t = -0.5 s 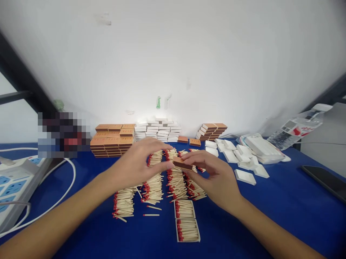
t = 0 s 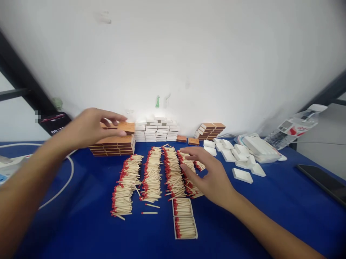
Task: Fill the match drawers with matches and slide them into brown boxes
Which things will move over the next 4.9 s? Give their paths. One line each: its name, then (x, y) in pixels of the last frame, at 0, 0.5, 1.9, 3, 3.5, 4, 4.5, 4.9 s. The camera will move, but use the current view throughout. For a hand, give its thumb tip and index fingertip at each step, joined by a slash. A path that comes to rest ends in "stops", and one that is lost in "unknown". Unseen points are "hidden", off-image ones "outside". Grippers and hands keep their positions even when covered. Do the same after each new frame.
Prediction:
brown matchbox sleeve: (126, 127) (110, 131) stops
white match drawer: (183, 207) (183, 207) (185, 209) (208, 147) (200, 151) (198, 149) (211, 149) (222, 144)
bunch of red-tipped matches: (183, 207) (183, 207) (185, 209) (203, 158) stops
left hand: (128, 133)/(126, 122) (110, 135)/(109, 128) (175, 212)/(164, 203) (200, 234)/(197, 220) (200, 239)/(195, 230) (196, 225)/(192, 221) (189, 210)/(181, 202) (182, 258)/(174, 224)
right hand: (185, 166)/(181, 152) (188, 157)/(185, 150) (191, 199)/(196, 206) (204, 149)/(203, 150) (202, 151)/(201, 151) (203, 147)/(200, 147) (213, 147)/(211, 149) (226, 141)/(226, 145)

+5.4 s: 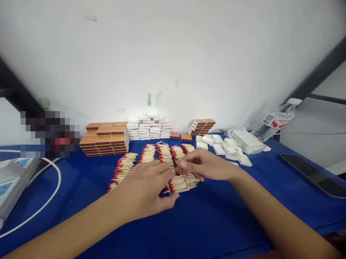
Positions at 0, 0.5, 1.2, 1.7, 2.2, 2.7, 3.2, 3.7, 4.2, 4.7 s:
white match drawer: (179, 184) (191, 174) (204, 183) stops
left hand: (174, 189)/(169, 183) (181, 188)/(181, 176) (197, 232)/(187, 230) (209, 250)/(197, 246) (209, 248)/(199, 244) (208, 247)/(198, 244) stops
right hand: (180, 167)/(184, 177) (192, 168)/(197, 173) (202, 157)/(205, 160) (208, 165)/(205, 160) (203, 165)/(206, 165) (203, 165)/(206, 168) (204, 167)/(206, 167) (201, 169)/(205, 171) (204, 165)/(209, 164) (202, 166)/(208, 168)

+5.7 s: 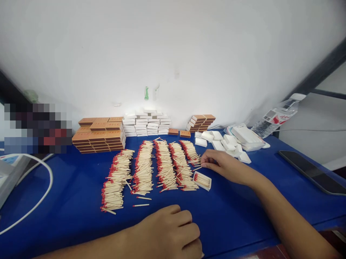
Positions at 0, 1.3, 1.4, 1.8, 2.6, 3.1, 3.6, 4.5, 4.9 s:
left hand: (204, 246)/(194, 244) (203, 246)/(194, 245) (204, 247)/(194, 245) (203, 245)/(194, 245) (201, 245)/(195, 243) (200, 245)/(195, 243) (198, 244)/(196, 242) stops
right hand: (202, 163)/(204, 167) (195, 162)/(195, 162) (194, 162)/(193, 161) (196, 161)/(197, 164) (200, 160)/(200, 163) (197, 160)/(198, 165) (206, 155)/(204, 154) (201, 157)/(202, 160) (202, 156)/(202, 160)

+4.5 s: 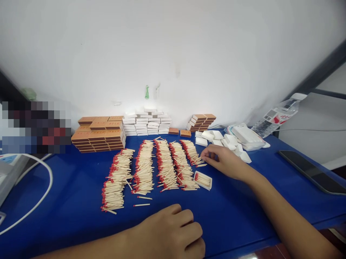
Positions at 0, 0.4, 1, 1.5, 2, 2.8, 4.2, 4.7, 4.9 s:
white match drawer: (203, 181) (203, 181) (203, 181) (203, 181) (202, 178) (201, 172) (201, 164) (215, 191) (207, 184)
left hand: (198, 242)/(197, 242) (198, 242)/(197, 242) (198, 243)/(197, 243) (199, 243)/(196, 244) (199, 243)/(194, 243) (197, 252)/(190, 247) (194, 251)/(191, 246) stops
right hand: (202, 157)/(203, 160) (203, 156)/(202, 160) (208, 163)/(207, 164) (206, 165)/(208, 167) (205, 187)/(202, 176) (209, 172)/(202, 172) (200, 169)/(197, 159) (214, 197)/(209, 187) (206, 188)/(203, 179)

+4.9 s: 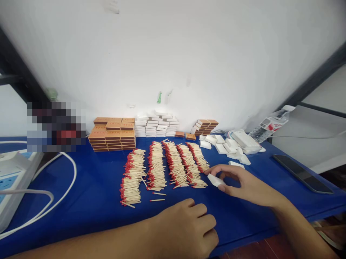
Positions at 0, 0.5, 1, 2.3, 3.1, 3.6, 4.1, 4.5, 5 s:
white match drawer: (216, 181) (214, 177) (218, 161) hidden hidden hidden hidden hidden hidden
brown matchbox: (180, 135) (180, 135) (180, 135) (180, 135) (181, 135) (220, 169) (222, 169) stops
brown matchbox sleeve: (190, 137) (190, 137) (190, 137) (189, 131) (185, 130) (230, 167) (181, 157) (169, 158) (175, 159)
left hand: (209, 241)/(205, 235) (210, 242)/(205, 237) (209, 240)/(206, 236) (213, 232)/(204, 232) (213, 233)/(203, 231) (212, 237)/(206, 235) (183, 168)/(178, 149) (165, 166)/(163, 155) (168, 170)/(164, 156)
right hand: (216, 184)/(211, 177) (214, 180)/(210, 176) (217, 167)/(216, 158) (188, 135)/(188, 133) (182, 136)/(181, 133) (224, 170)/(225, 165) (182, 164)/(175, 154) (177, 165)/(176, 155) (180, 156)/(182, 162)

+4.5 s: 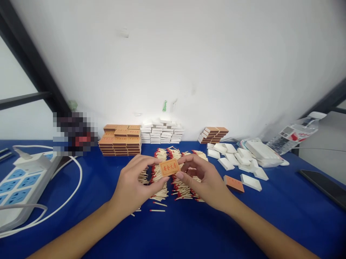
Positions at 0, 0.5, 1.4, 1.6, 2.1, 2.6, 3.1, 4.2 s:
brown matchbox sleeve: (170, 168) (175, 168) (208, 143) (204, 143) (196, 142) (187, 136) (109, 127) hidden
white drawer full of matches: hidden (163, 172) (174, 186) (175, 187) (176, 190) (181, 204) (189, 232) (189, 238)
left hand: (165, 175)/(163, 164) (168, 180)/(165, 165) (175, 195)/(173, 177) (176, 196)/(173, 178) (177, 199)/(175, 181) (183, 216)/(181, 194) (195, 251)/(189, 218) (193, 256)/(187, 224)
right hand: (176, 176)/(177, 165) (180, 167)/(183, 172) (210, 139)/(213, 146) (208, 141)/(210, 146) (197, 138)/(202, 145) (188, 134)/(192, 142) (115, 127)/(118, 131) unknown

